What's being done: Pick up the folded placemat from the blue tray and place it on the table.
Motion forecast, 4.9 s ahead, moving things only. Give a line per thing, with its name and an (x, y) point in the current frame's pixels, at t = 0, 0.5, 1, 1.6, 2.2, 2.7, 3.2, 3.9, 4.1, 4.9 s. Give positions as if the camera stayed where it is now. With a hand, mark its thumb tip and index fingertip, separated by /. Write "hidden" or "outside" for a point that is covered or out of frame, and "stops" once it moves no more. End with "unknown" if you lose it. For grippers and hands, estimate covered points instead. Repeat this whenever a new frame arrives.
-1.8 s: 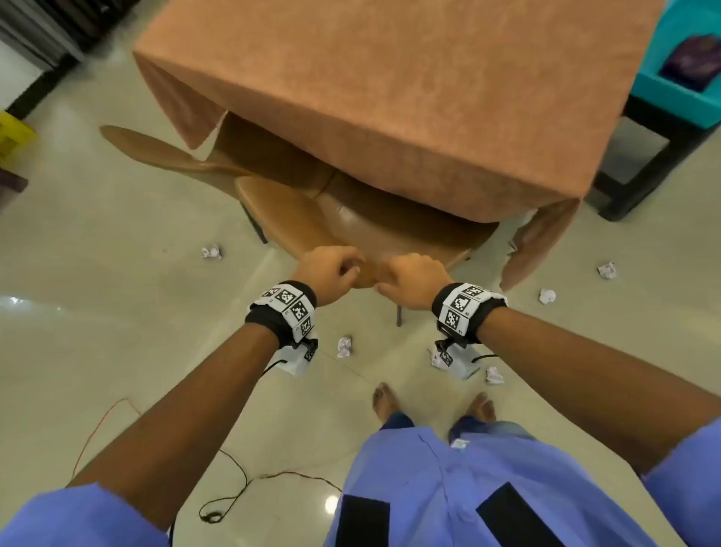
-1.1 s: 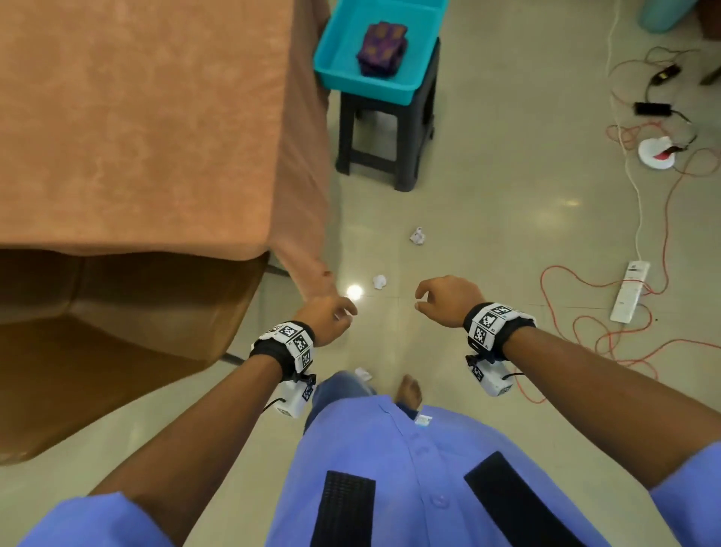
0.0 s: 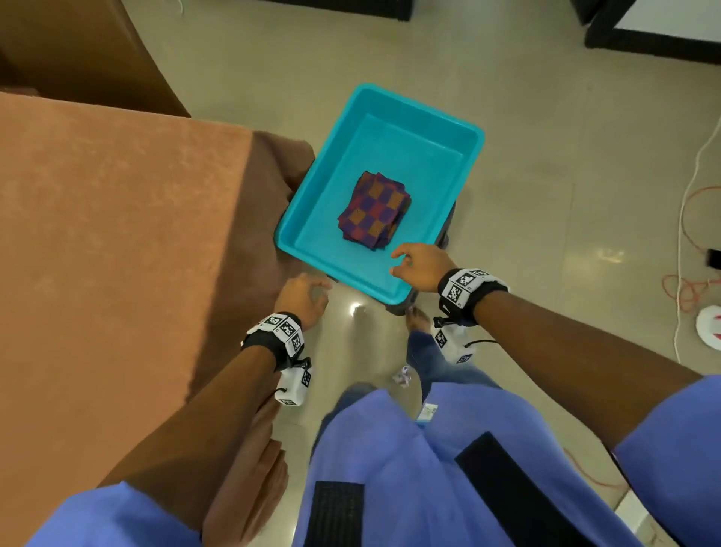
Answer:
stack of folded checkered placemats: (374, 210) (374, 207) (364, 203) (333, 306) outside outside outside outside outside outside
left hand: (323, 297)/(329, 289) (331, 275)/(337, 269) (333, 263)/(334, 260) (234, 414)/(239, 412) outside outside outside outside outside outside
right hand: (392, 270)/(394, 258) (366, 213)/(391, 212) (366, 209)/(380, 200) (345, 318)/(345, 295) outside outside outside outside outside outside

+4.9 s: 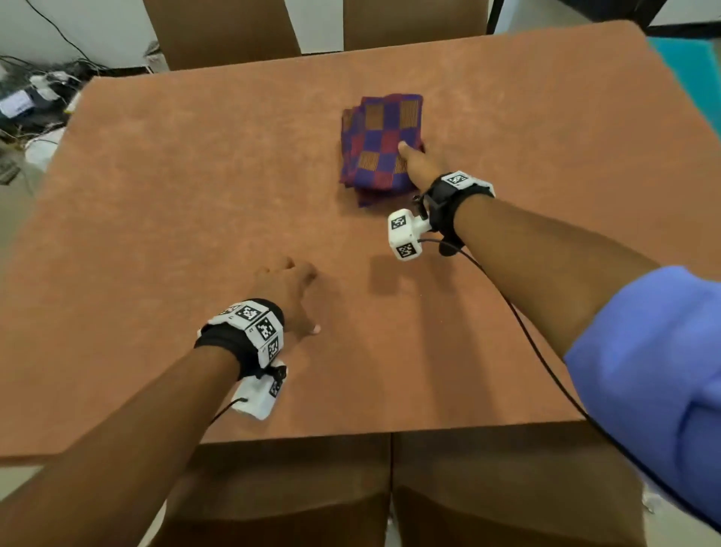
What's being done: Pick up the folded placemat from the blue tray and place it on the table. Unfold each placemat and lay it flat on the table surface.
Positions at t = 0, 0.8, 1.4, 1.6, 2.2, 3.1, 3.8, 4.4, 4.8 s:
purple and orange checkered placemat: hidden (379, 108) (283, 242) (236, 294) (64, 293) (87, 311) (54, 316) (40, 316) outside
left hand: (321, 333)/(313, 276) (321, 329)/(315, 274) (237, 266)/(197, 190) (176, 288)/(197, 271) outside (50, 377)/(51, 347) outside/(17, 260) (57, 381)/(64, 356) outside
right hand: (391, 147)/(397, 151) (390, 128)/(388, 125) (262, 180)/(270, 193) (193, 238)/(208, 241) (122, 256)/(115, 252) (149, 296)/(161, 262) (11, 461)/(3, 461) (77, 362)/(77, 360) (37, 266)/(43, 265)

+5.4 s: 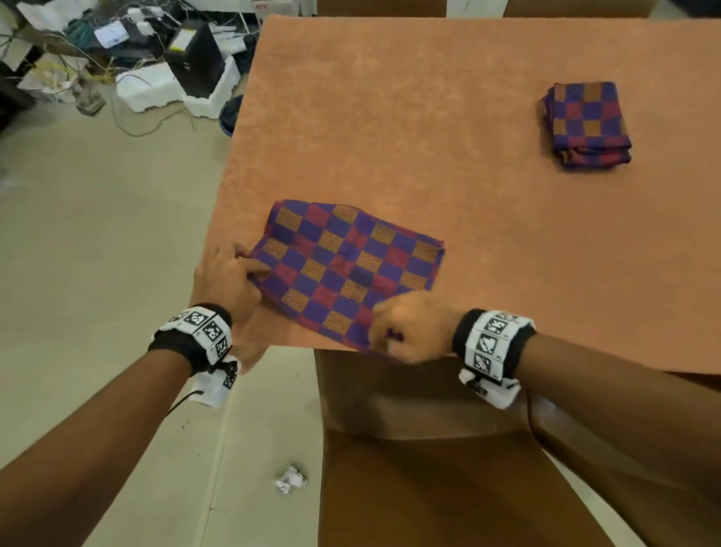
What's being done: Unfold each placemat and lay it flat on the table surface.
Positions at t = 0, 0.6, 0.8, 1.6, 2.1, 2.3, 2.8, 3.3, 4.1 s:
purple and orange checkered placemat: (344, 271) (321, 271) (283, 229) (280, 223) (317, 216) (410, 234) (457, 246) (473, 248) (468, 251)
left hand: (246, 282)/(265, 272) (248, 250)/(246, 236) (228, 165)/(215, 137) (329, 239)/(315, 243) (369, 233)/(374, 216) (435, 256)/(438, 245) (366, 254)/(359, 256) (394, 255)/(380, 251) (423, 231)/(397, 255)
right hand: (388, 343)/(372, 344) (344, 236)/(347, 228) (332, 222)/(325, 215) (330, 201)/(327, 196) (391, 205)/(378, 207) (507, 223)/(494, 229) (463, 216)/(440, 215) (424, 222)/(407, 227) (394, 200)/(382, 199)

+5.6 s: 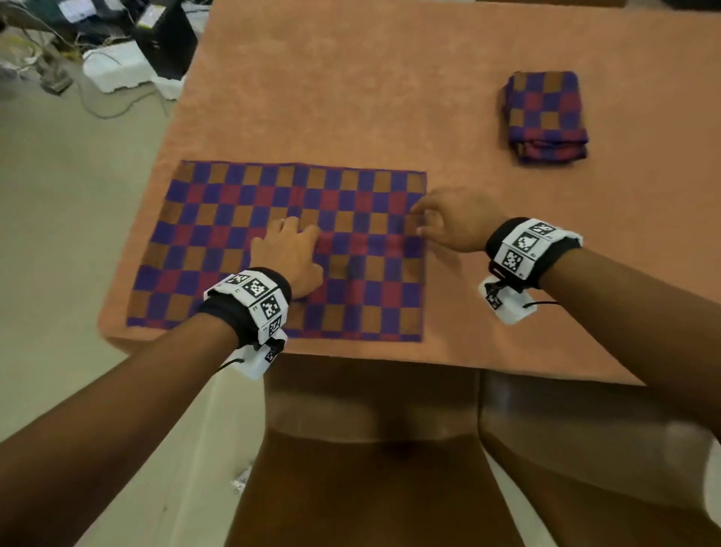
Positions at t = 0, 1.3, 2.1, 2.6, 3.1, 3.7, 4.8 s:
purple and orange checkered placemat: (287, 250) (305, 251) stops
purple and orange checkered placemat: hidden (530, 116) (506, 253) (515, 207) (472, 246) (469, 248) (482, 228)
left hand: (316, 265)/(315, 232) (514, 276)/(501, 246) (547, 291)/(537, 278) (621, 207)/(645, 196) (526, 289)/(510, 255) (522, 299)/(516, 278) (574, 321)/(576, 309)
right hand: (423, 227)/(418, 213) outside/(704, 110) (635, 291)/(639, 263) outside (617, 282)/(610, 258) (612, 249)/(615, 254) (636, 279)/(618, 264)

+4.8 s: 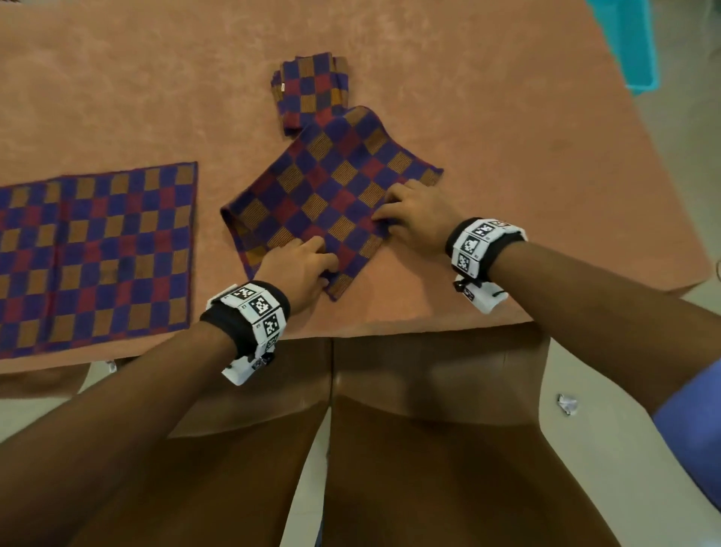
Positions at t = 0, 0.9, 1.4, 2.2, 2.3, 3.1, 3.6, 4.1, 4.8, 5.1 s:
purple and orange checkered placemat: (330, 201) (487, 207) (485, 197) (479, 203) (481, 203) (391, 175) stops
left hand: (326, 279)/(332, 267) (404, 223)/(376, 203) (396, 189)/(396, 157) (384, 244)/(381, 209) (383, 250)/(381, 210) (360, 305)/(352, 280) outside outside outside outside
right hand: (391, 227)/(378, 216) (592, 192)/(584, 172) (547, 227)/(533, 197) (603, 227)/(621, 207) (613, 232)/(628, 212) (521, 251)/(522, 245) (61, 427)/(74, 418) outside outside outside

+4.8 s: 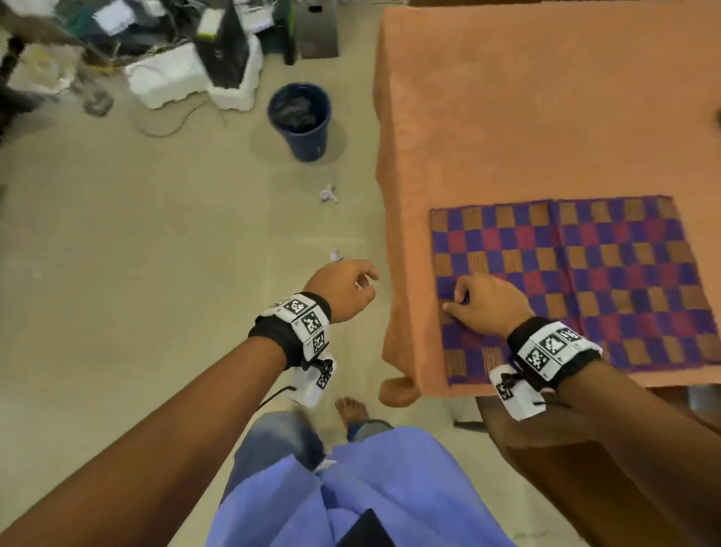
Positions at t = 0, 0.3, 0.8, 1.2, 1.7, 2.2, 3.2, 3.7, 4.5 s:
purple and orange checkered placemat: hidden hidden hidden hidden outside outside (515, 90) (514, 88) (485, 55)
left hand: (372, 288)/(376, 281) (397, 224)/(405, 221) (474, 147)/(485, 147) (575, 129)/(599, 115) (567, 133)/(594, 121) (568, 130)/(595, 118) (504, 72)/(507, 66) (508, 52)/(509, 49) outside/(475, 7)
right hand: (445, 305)/(462, 305) (466, 248)/(472, 255) (555, 180)/(557, 185) outside outside outside (545, 92)/(558, 86) (557, 89)/(566, 88) (544, 70)/(546, 66)

